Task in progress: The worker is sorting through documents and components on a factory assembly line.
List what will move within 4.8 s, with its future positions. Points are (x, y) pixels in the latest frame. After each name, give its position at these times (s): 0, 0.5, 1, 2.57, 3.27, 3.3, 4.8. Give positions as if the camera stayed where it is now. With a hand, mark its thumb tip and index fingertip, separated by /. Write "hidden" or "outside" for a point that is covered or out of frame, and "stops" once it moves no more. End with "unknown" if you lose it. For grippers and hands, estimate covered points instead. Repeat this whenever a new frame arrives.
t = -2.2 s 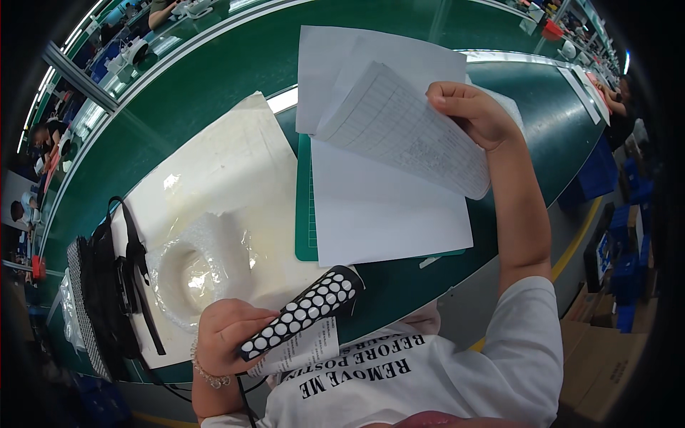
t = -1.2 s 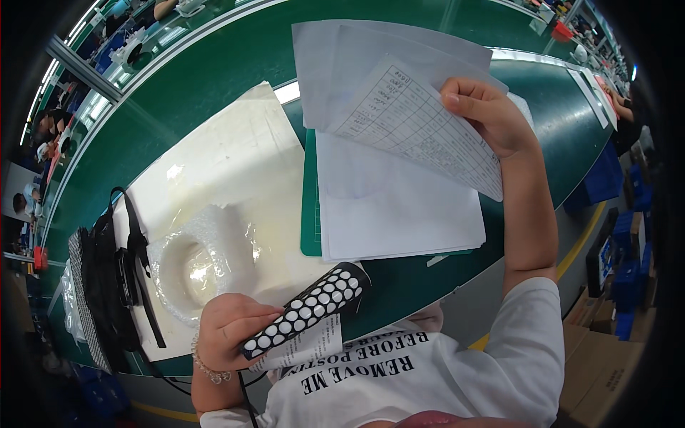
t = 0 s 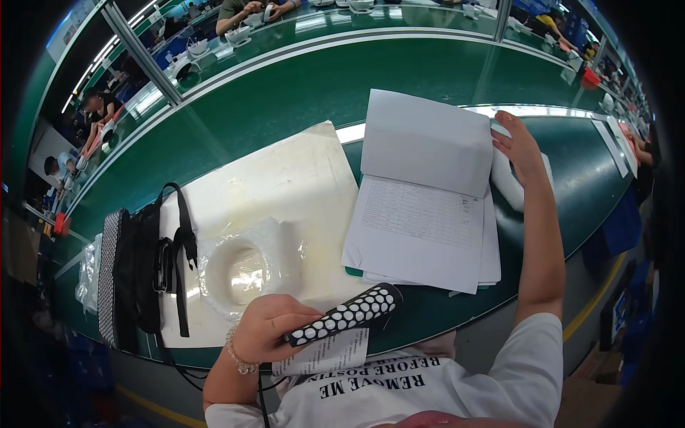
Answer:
white foam ring: (510, 177) (510, 177) (510, 177) (520, 144) (494, 140) (495, 140) (415, 188)
black adhesive pad sheet with white dots: (342, 318) (342, 316) (343, 317) (342, 317) (342, 318) (342, 318) (349, 332)
right hand: (508, 114)/(499, 112) (523, 106)/(497, 105) (504, 114)/(481, 112) (437, 154)/(452, 132) (449, 148)/(453, 137) (452, 147)/(456, 136) (358, 283)/(339, 255)

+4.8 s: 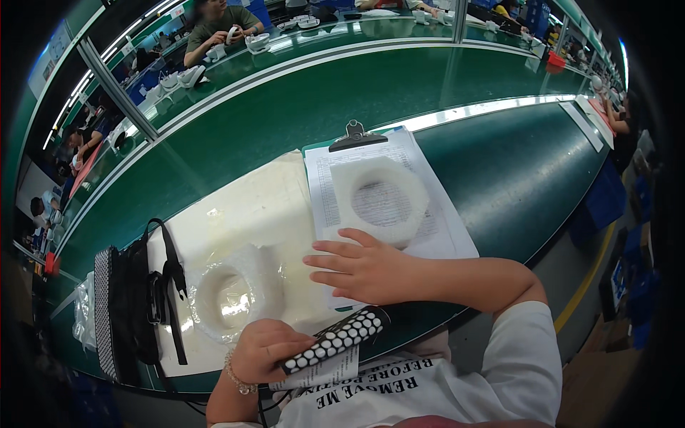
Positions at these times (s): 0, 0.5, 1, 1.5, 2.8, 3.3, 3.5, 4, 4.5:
green clipboard with paper forms: (383, 214) (387, 206) (428, 164) (480, 155) (536, 148) stops
white foam ring: (380, 200) (378, 188) (433, 146) (495, 147) (561, 165) stops
black adhesive pad sheet with white dots: (335, 342) (333, 344) (329, 340) (327, 343) (331, 344) (277, 304) (266, 292) (267, 297) (267, 297)
left hand: (307, 359)/(306, 345) (300, 359)/(310, 345) (298, 361)/(304, 341) (299, 360)/(298, 345) (294, 361)/(305, 342) (249, 313)/(240, 302) (239, 284)/(238, 282) (241, 291)/(242, 286) (241, 291)/(243, 285)
right hand: (338, 297)/(316, 272) (342, 298)/(339, 273) (382, 194)/(376, 191) (446, 169)/(442, 164) (516, 169)/(511, 160) (333, 186)/(321, 179) (318, 191)/(305, 181) (328, 185)/(319, 172) (328, 187)/(319, 172)

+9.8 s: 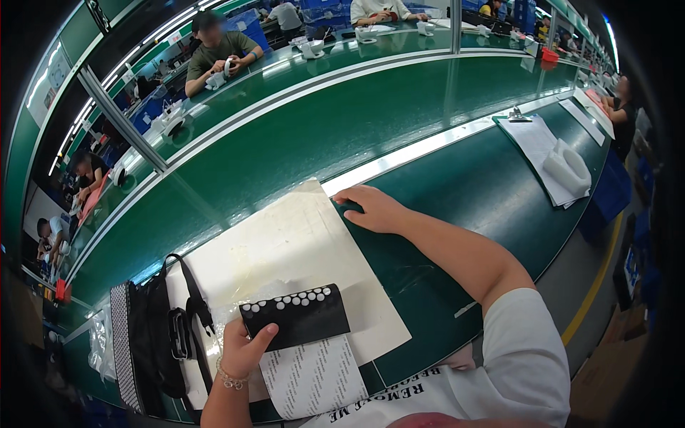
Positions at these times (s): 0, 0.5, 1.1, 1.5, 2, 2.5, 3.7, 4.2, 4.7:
black adhesive pad sheet with white dots: (300, 331) (300, 331) (301, 332) (298, 331) (286, 330) (286, 331) (284, 331) (287, 332) (290, 333)
left hand: (274, 326)/(273, 318) (274, 326)/(273, 318) (274, 327)/(274, 318) (272, 326)/(269, 313) (261, 324)/(263, 314) stops

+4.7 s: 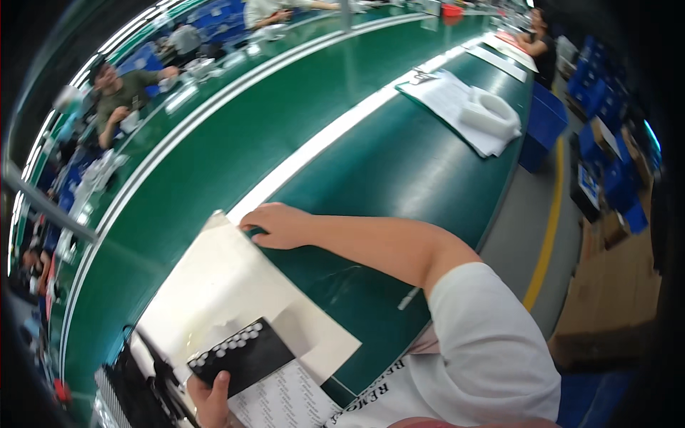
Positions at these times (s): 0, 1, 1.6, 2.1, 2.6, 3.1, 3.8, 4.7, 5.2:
left hand: (223, 372)/(215, 361) (232, 366)/(230, 359) (237, 367)/(234, 358) (235, 368)/(231, 361) (230, 370)/(225, 359) (219, 373)/(217, 362) (228, 370)/(224, 366) stops
right hand: (257, 238)/(243, 227) (263, 238)/(249, 228) (261, 240)/(248, 225) (262, 248)/(250, 236) (261, 251)/(252, 241) (251, 255)/(245, 247) (257, 253)/(248, 244) stops

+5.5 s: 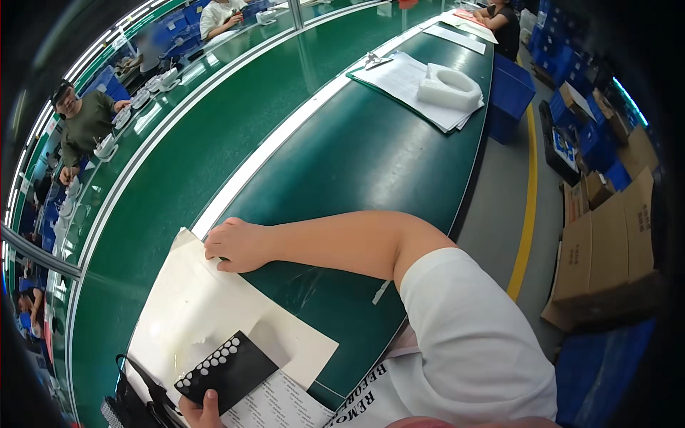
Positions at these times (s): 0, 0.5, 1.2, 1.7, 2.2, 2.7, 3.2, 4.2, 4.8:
left hand: (209, 389)/(208, 377) (208, 390)/(206, 378) (208, 389)/(205, 378) (207, 390)/(206, 378) (208, 390)/(207, 379) (207, 390)/(206, 379) (208, 390)/(205, 377) (218, 387)/(214, 378) (225, 387)/(220, 378)

